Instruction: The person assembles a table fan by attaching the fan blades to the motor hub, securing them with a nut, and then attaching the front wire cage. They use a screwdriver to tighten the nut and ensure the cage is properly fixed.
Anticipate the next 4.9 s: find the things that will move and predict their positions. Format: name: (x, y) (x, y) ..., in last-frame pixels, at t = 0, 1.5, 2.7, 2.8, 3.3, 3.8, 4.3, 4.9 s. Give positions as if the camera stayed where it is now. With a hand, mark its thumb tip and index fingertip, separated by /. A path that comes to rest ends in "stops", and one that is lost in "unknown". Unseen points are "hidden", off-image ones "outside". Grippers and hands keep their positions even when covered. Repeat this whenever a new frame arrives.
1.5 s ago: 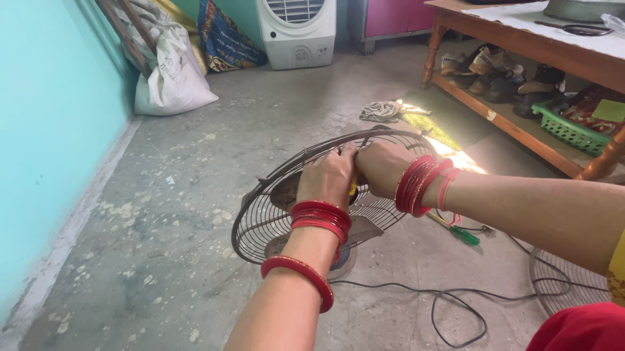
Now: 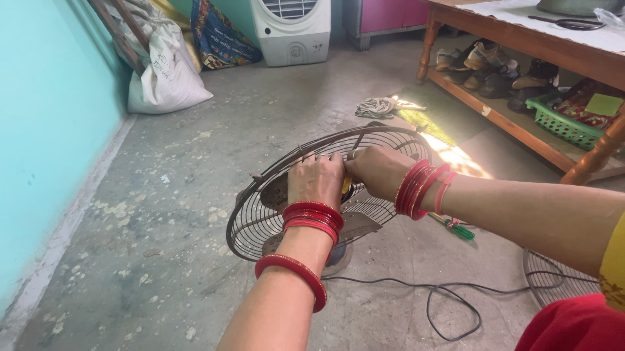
left hand: (332, 168)/(332, 164) (323, 176)/(325, 179) (323, 166)/(325, 158) (327, 162)/(329, 156) (334, 165)/(335, 162) (336, 172)/(335, 167) (336, 170)/(335, 167) (333, 179)/(330, 177)
right hand: (366, 176)/(348, 176) (362, 191)/(367, 195) (359, 187)/(355, 176) (364, 191)/(353, 182) (364, 186)/(354, 179) (366, 187)/(356, 182) (364, 187)/(355, 180) (358, 186)/(347, 185)

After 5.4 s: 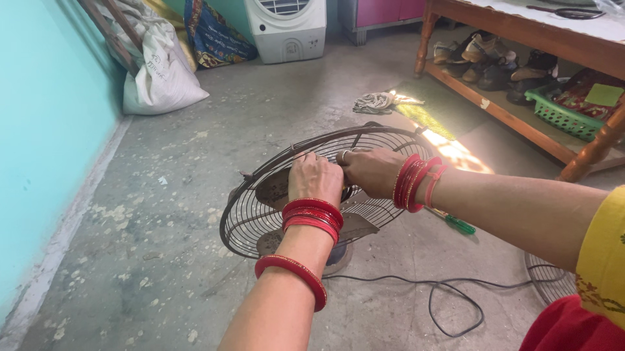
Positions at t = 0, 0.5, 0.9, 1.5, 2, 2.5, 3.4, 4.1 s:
right hand: (364, 181)/(348, 183) (358, 184)/(342, 179) (360, 183)/(346, 182) (352, 184)/(349, 178) (357, 187)/(345, 184) (351, 197)/(354, 192) (358, 185)/(350, 182) (361, 183)/(358, 177)

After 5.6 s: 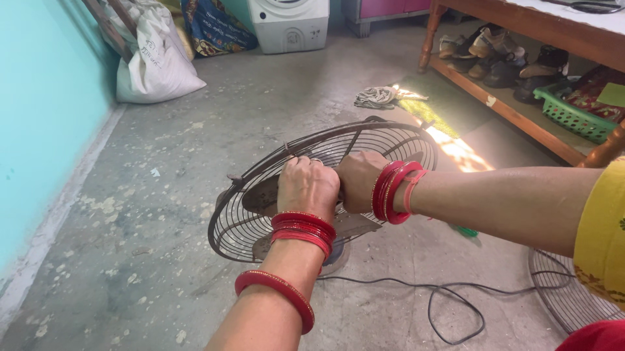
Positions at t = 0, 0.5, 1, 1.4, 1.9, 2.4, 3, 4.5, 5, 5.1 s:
table fan with wire cage: (320, 195) (322, 193) (316, 198) (320, 202) (317, 203) (321, 201) (320, 201) (325, 200) (319, 204) (319, 209)
left hand: (317, 178)/(320, 181) (313, 175)/(316, 179) (308, 174)/(310, 167) (306, 181)/(315, 161) (335, 167)/(333, 163) (333, 166)/(334, 156) (331, 168)/(330, 159) (318, 173)/(316, 174) (327, 172)/(330, 158) (332, 173)/(336, 160)
right hand: (349, 200)/(349, 196) (333, 202)/(343, 196) (349, 194)/(345, 187) (363, 186)/(346, 182) (367, 189)/(361, 182) (367, 189)/(362, 185) (366, 190)/(361, 187) (346, 194)/(348, 193) (361, 196)/(350, 191) (376, 200)/(361, 196)

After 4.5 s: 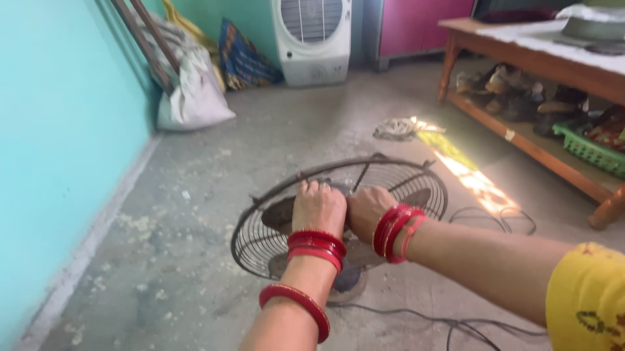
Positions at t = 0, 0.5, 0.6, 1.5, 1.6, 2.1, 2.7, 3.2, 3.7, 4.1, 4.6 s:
table fan with wire cage: (338, 224) (332, 228) (332, 232) (361, 240) (361, 240) (349, 224) (353, 227) (352, 220) (342, 215) stops
small yellow screwdriver: hidden hidden (362, 219) (423, 221) (415, 217) (405, 218) (394, 254) (386, 229) (390, 223) (389, 242) (386, 222)
left hand: (332, 199)/(330, 200) (340, 198)/(343, 185) (345, 200)/(349, 187) (331, 201)/(354, 161) (339, 213)/(348, 168) (328, 241)/(320, 212) (344, 263)/(346, 233) (340, 252)/(334, 213) (352, 248)/(343, 209) (351, 246)/(335, 195) (359, 238)/(367, 194)
right hand: (357, 220)/(360, 219) (372, 223)/(361, 217) (386, 226)/(371, 222) (433, 233)/(440, 229) (422, 233)/(430, 227) (407, 231)/(415, 232) (401, 272)/(410, 279) (393, 239)/(398, 238) (390, 227)/(402, 228) (392, 248)/(403, 247) (390, 228)/(399, 225)

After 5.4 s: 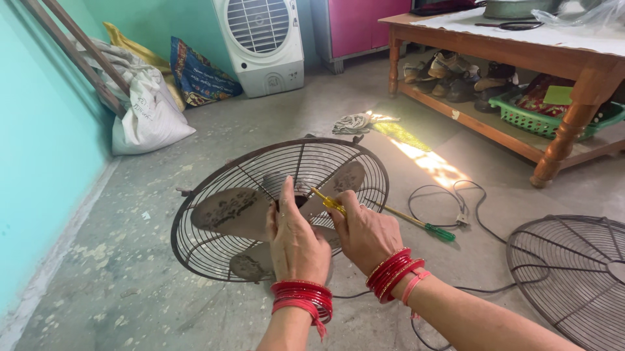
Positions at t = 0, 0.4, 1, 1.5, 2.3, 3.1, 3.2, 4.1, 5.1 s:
table fan with wire cage: (283, 212) (288, 212) (281, 213) (282, 218) (279, 216) (279, 216) (276, 218) (287, 222) (249, 243)
small yellow screwdriver: (330, 203) (345, 202) (325, 259) (338, 254) (319, 216) (307, 178) (306, 176) (302, 168) (446, 168)
left hand: (307, 225)/(284, 176) (311, 237)/(298, 195) (297, 251)/(290, 224) (287, 253)/(275, 222) (265, 232)/(248, 189) (276, 187)/(224, 122) (273, 180)/(223, 127) (279, 162)/(277, 152) (447, 188)/(436, 134)
right hand: (332, 210)/(344, 204) (354, 219)/(362, 218) (337, 270)/(346, 270) (345, 260)/(360, 265) (321, 228)/(340, 221) (316, 184)/(329, 164) (315, 181)/(328, 160) (320, 145)/(319, 142) (454, 181)/(483, 181)

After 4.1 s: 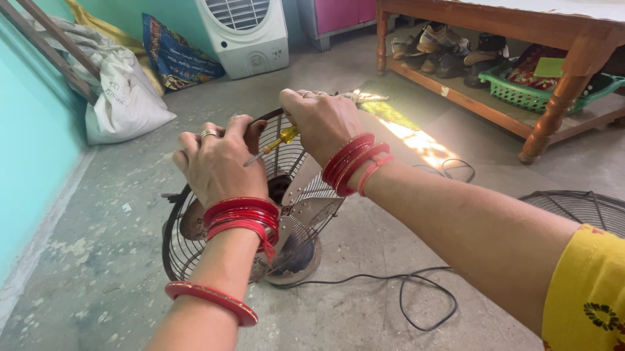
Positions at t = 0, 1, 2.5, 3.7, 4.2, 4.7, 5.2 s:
table fan with wire cage: (264, 200) (236, 227) stops
small yellow screwdriver: (279, 140) (434, 138) (461, 189) (455, 174) (459, 169) (465, 165) (470, 178)
long green-handled screwdriver: (412, 203) (412, 203) (422, 187) (389, 187) stops
power plug on black cord: (451, 195) (451, 195) (451, 195) (433, 203) (432, 218) (438, 207) (413, 208)
left hand: (253, 133)/(250, 122) (435, 158)/(424, 98) (450, 193)/(454, 189) (459, 190)/(447, 179) (454, 186)/(448, 192) (451, 180)/(453, 188) (420, 187)/(427, 190)
right hand: (298, 114)/(297, 111) (443, 152)/(472, 151) (465, 195)/(468, 195) (458, 176)/(450, 179) (465, 173)/(460, 176) (474, 172)/(466, 166) (479, 181)/(470, 175)

